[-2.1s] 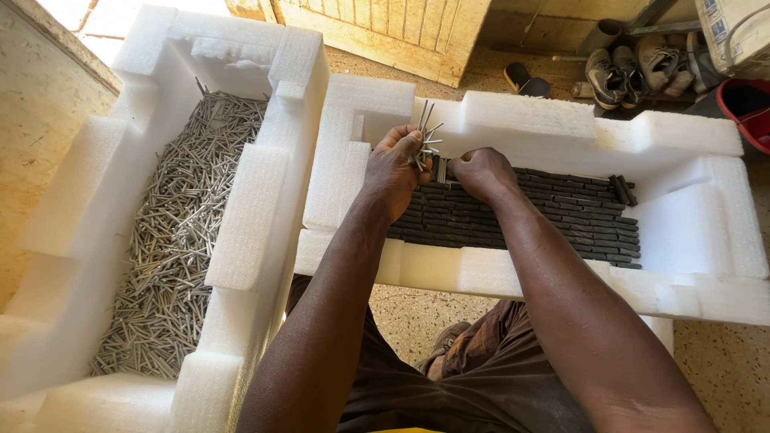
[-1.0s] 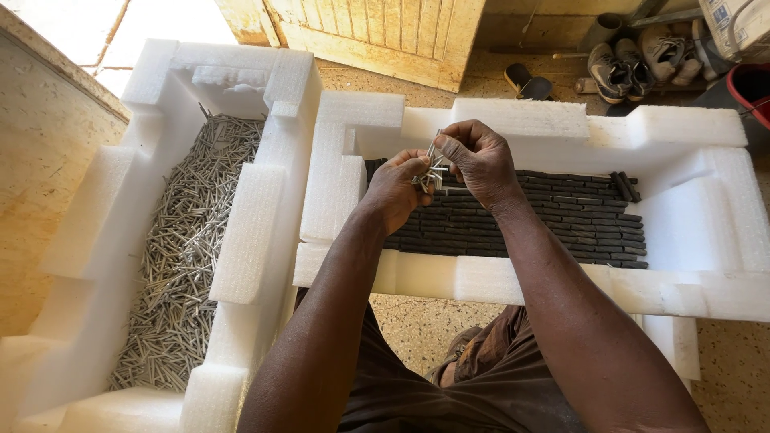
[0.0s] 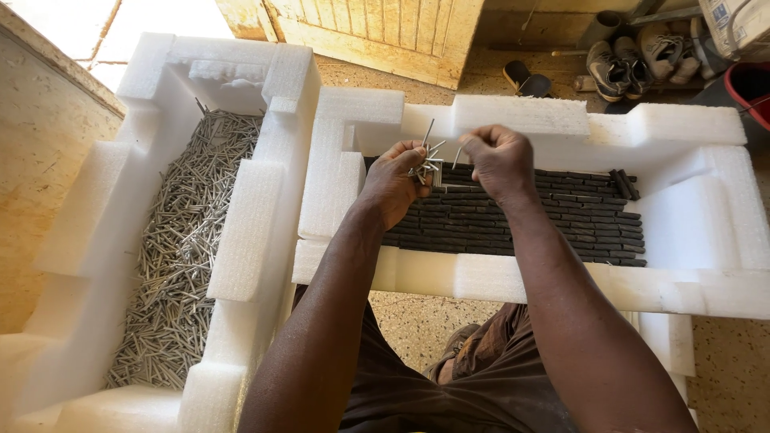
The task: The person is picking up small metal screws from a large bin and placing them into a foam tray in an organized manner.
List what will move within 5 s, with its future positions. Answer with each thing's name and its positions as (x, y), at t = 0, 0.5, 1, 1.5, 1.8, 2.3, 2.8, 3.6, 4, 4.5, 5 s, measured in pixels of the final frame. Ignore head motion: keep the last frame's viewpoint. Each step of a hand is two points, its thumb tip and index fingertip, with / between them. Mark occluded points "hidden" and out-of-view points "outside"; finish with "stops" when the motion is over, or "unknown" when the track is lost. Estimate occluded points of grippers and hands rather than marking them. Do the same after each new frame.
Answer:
thin metal nail: (457, 156) (449, 172) (445, 175) (443, 176) hidden hidden hidden hidden hidden hidden hidden
thin metal nail: hidden hidden hidden hidden hidden (437, 154) (459, 130) (448, 177) (444, 175) (444, 177) hidden
right hand: (466, 142)/(467, 145) (457, 156)/(461, 156) (456, 160)/(454, 171) (455, 174)/(446, 167) (456, 167)/(447, 161) (445, 154)/(437, 142) (475, 124)/(472, 112) (451, 162)/(455, 158) (459, 169)/(456, 163) (455, 176)/(445, 170) (451, 145)/(443, 143)

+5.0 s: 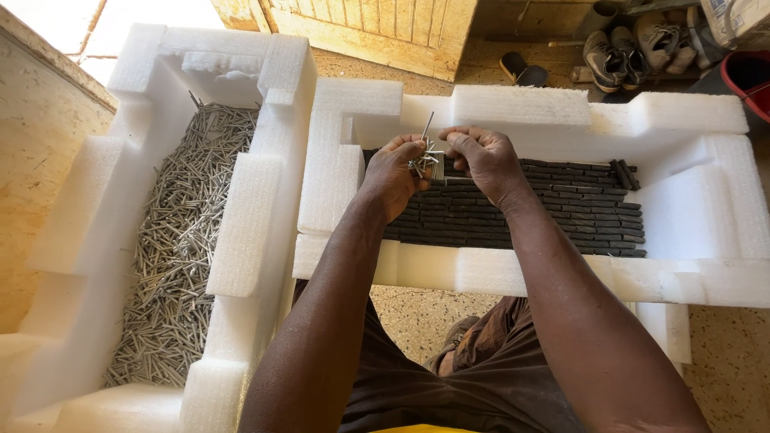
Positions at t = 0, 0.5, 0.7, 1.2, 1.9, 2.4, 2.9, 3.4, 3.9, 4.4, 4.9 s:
thin metal nail: (427, 126) (446, 125) (479, 114) (449, 162) (447, 164) (443, 170) hidden hidden hidden hidden hidden
right hand: (449, 137)/(442, 135) (452, 120)/(452, 120) (481, 109)/(481, 112) (457, 154)/(456, 155) (449, 155)/(452, 159) (444, 164)/(450, 164) (445, 165)/(451, 166) (438, 171)/(450, 171) (441, 164)/(456, 167) stops

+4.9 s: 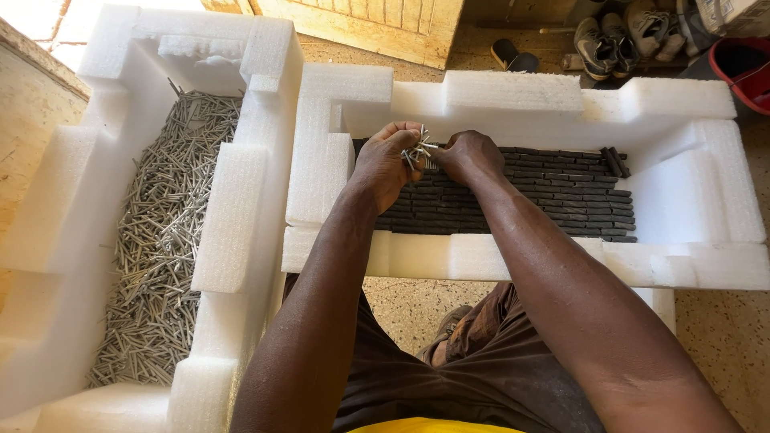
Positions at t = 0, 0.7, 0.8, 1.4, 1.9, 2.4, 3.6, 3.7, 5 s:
right hand: (432, 154)/(446, 162) (432, 155)/(446, 162) (432, 155)/(446, 161) (431, 154)/(442, 160) (437, 154)/(445, 155) (430, 162)/(442, 163) (432, 152)/(445, 156) (431, 151)/(443, 158) (437, 128)/(433, 127)

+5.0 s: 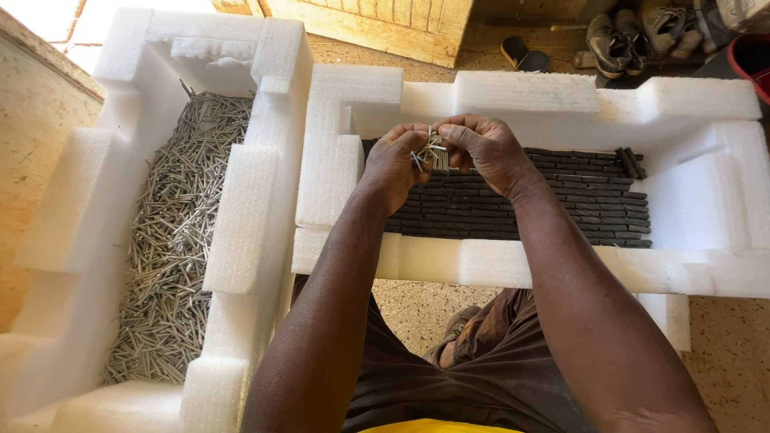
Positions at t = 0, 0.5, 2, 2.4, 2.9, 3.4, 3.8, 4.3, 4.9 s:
thin metal nail: (432, 133) (435, 143) (447, 158) (446, 159) hidden hidden hidden hidden hidden
thin metal nail: hidden hidden hidden hidden hidden (434, 153) (457, 152) (453, 156) (450, 157)
right hand: (446, 130)/(441, 129) (436, 133)/(437, 132) (454, 156)/(459, 152) (452, 157)/(455, 156) (457, 143)/(448, 141) (439, 144)/(437, 147) (468, 141)/(470, 148) (459, 151)/(466, 158) (452, 168)/(458, 162)

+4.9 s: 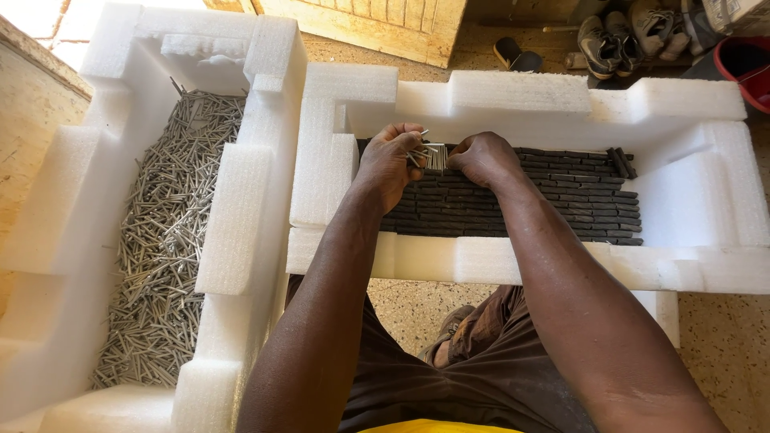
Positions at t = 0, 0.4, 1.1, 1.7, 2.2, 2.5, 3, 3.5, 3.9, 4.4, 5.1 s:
thin metal nail: hidden hidden (430, 142) (467, 162) (454, 155) (448, 156) hidden hidden hidden hidden hidden
thin metal nail: hidden hidden hidden hidden hidden hidden hidden (422, 146) (460, 154) (461, 163) (450, 157)
right hand: (448, 167)/(454, 161) (449, 162)/(454, 159) (438, 142)/(440, 134) (476, 155)/(467, 147) (464, 156)/(463, 147) (458, 158)/(461, 155) (459, 153)/(458, 154) (434, 150)/(432, 147) (475, 157)/(474, 155) (481, 157)/(468, 149) (463, 160)/(465, 155)

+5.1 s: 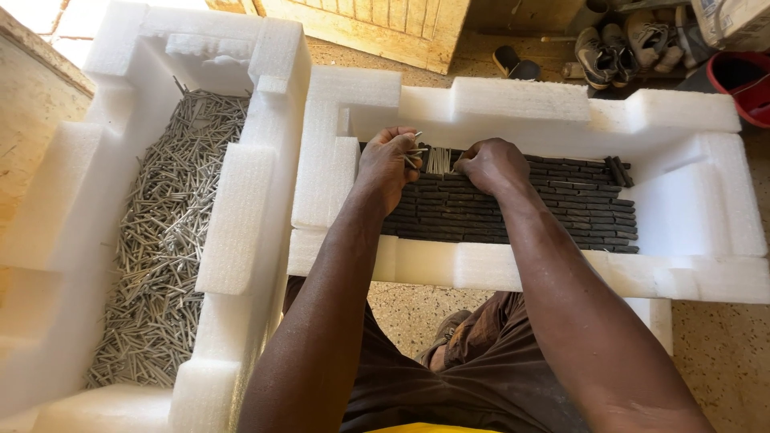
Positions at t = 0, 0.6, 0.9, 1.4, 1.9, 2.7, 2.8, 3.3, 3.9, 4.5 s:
thin metal nail: hidden hidden (419, 155) (462, 160) (455, 161) (451, 161) (451, 162) hidden hidden hidden
thin metal nail: hidden hidden hidden hidden hidden hidden hidden (416, 137) (417, 137) (430, 144)
left hand: (409, 137)/(410, 133) (410, 138)/(412, 133) (411, 139)/(411, 134) (409, 139)/(411, 135) (409, 138)/(411, 134) (409, 139)/(410, 133) (410, 139)/(411, 133) (409, 140)/(410, 135) (412, 141)/(413, 135) (420, 143)/(425, 140)
right hand: (465, 166)/(466, 161) (457, 160)/(457, 156) (429, 161)/(426, 150) (475, 154)/(475, 156) (467, 157)/(467, 162) (456, 170)/(460, 165) (455, 169)/(458, 165) (456, 163)/(462, 162) (443, 151)/(448, 155) (439, 141)/(438, 142)

